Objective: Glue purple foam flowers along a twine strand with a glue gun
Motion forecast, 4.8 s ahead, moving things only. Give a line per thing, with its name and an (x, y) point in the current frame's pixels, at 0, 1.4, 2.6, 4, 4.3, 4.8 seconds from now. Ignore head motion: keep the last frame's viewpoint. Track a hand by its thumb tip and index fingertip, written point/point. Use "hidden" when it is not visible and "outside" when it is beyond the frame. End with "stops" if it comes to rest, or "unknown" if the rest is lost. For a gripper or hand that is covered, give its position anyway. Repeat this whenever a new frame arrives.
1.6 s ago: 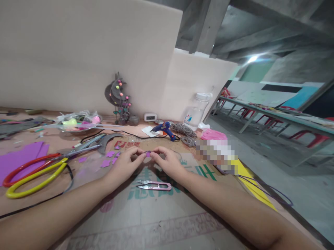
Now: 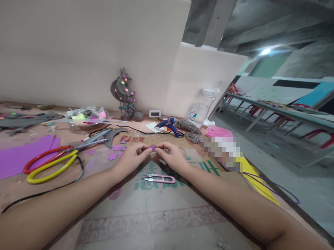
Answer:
right hand: (155, 149)/(155, 153) (154, 155)/(150, 142) (162, 144)/(157, 144) (157, 150)/(158, 154) (157, 149)/(158, 153) (161, 144)/(160, 147)

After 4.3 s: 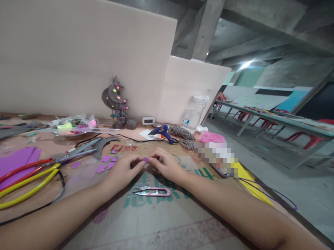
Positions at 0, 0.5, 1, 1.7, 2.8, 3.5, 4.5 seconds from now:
purple foam flower with twine: (146, 160) (141, 154) (144, 157) (144, 157) (139, 154) stops
blue glue gun: (162, 131) (162, 131) (163, 131) (170, 127) (167, 158) stops
left hand: (146, 162)/(146, 166) (140, 155)/(140, 162) (142, 157)/(142, 161) (141, 158)/(141, 162) (138, 154)/(136, 159) stops
right hand: (149, 158)/(150, 162) (154, 152)/(153, 155) (168, 137)/(169, 129) (165, 133)/(167, 134) (160, 163)/(164, 164) (159, 163)/(162, 162) (158, 161)/(161, 160)

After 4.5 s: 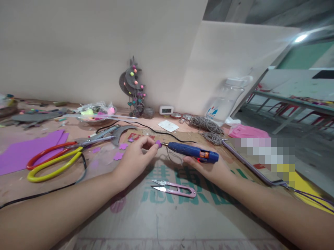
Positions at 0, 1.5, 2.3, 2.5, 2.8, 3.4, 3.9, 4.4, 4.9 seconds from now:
purple foam flower with twine: (159, 144) (160, 144) (164, 149) (164, 148) (164, 148) (168, 154) (168, 159) (170, 154) (169, 155)
blue glue gun: (192, 152) (197, 136) (185, 122) stops
left hand: (157, 145)/(155, 149) (158, 145)/(157, 148) (162, 148)/(161, 151) (162, 147)/(161, 152) (162, 147)/(162, 151) (167, 159)/(165, 162) (160, 152)/(168, 146) (167, 155)/(163, 161) (166, 156)/(166, 161)
right hand: (183, 156)/(185, 155) (191, 139)/(190, 136) (183, 123)/(188, 118) (188, 127)/(191, 120) (171, 158)/(168, 160) (172, 156)/(170, 157) (171, 157)/(171, 161) (174, 153)/(173, 157) (173, 154)/(171, 157)

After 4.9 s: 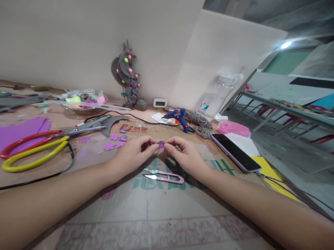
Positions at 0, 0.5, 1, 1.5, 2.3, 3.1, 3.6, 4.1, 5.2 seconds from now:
left hand: (159, 146)/(158, 151) (159, 151)/(157, 156) (159, 149)/(155, 155) (159, 150)/(154, 156) (157, 150)/(156, 154) (158, 153)/(155, 157) (158, 153)/(156, 157) (159, 150)/(157, 154) (158, 154)/(155, 157)

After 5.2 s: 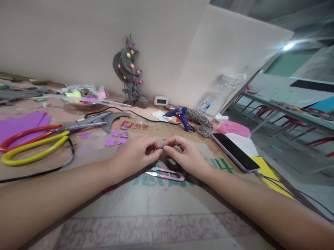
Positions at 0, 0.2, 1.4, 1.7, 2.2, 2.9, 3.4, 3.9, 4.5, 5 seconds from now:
pink thread snips: (165, 174) (165, 174) (165, 174) (163, 173) (168, 153) (173, 140) (174, 140) stops
left hand: (160, 151)/(157, 155) (160, 151)/(157, 154) (160, 141)/(155, 148) (161, 141)/(155, 147) (160, 142)/(156, 148) (159, 144)/(155, 150) (159, 144)/(155, 150) (160, 144)/(155, 150) (161, 142)/(155, 149) (159, 147)/(156, 151)
right hand: (165, 147)/(164, 148) (165, 146)/(164, 147) (170, 144)/(166, 146) (162, 186)/(160, 172) (172, 157)/(161, 148) (174, 142)/(169, 137) stops

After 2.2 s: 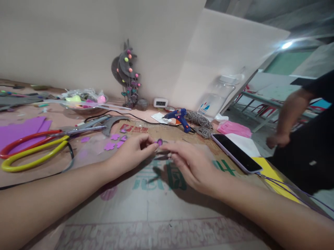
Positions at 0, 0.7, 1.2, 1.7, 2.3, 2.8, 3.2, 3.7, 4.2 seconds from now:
pink thread snips: (167, 156) (172, 142) (173, 142) (173, 142) (174, 142) (175, 142) (176, 141) (173, 143) (173, 144)
right hand: (171, 159)/(159, 151) (172, 144)/(168, 139) (173, 144)/(168, 139) (172, 144)/(168, 140) (172, 145)/(169, 139) (174, 145)/(169, 139) (174, 145)/(169, 139) (173, 147)/(168, 140) (173, 148)/(167, 141)

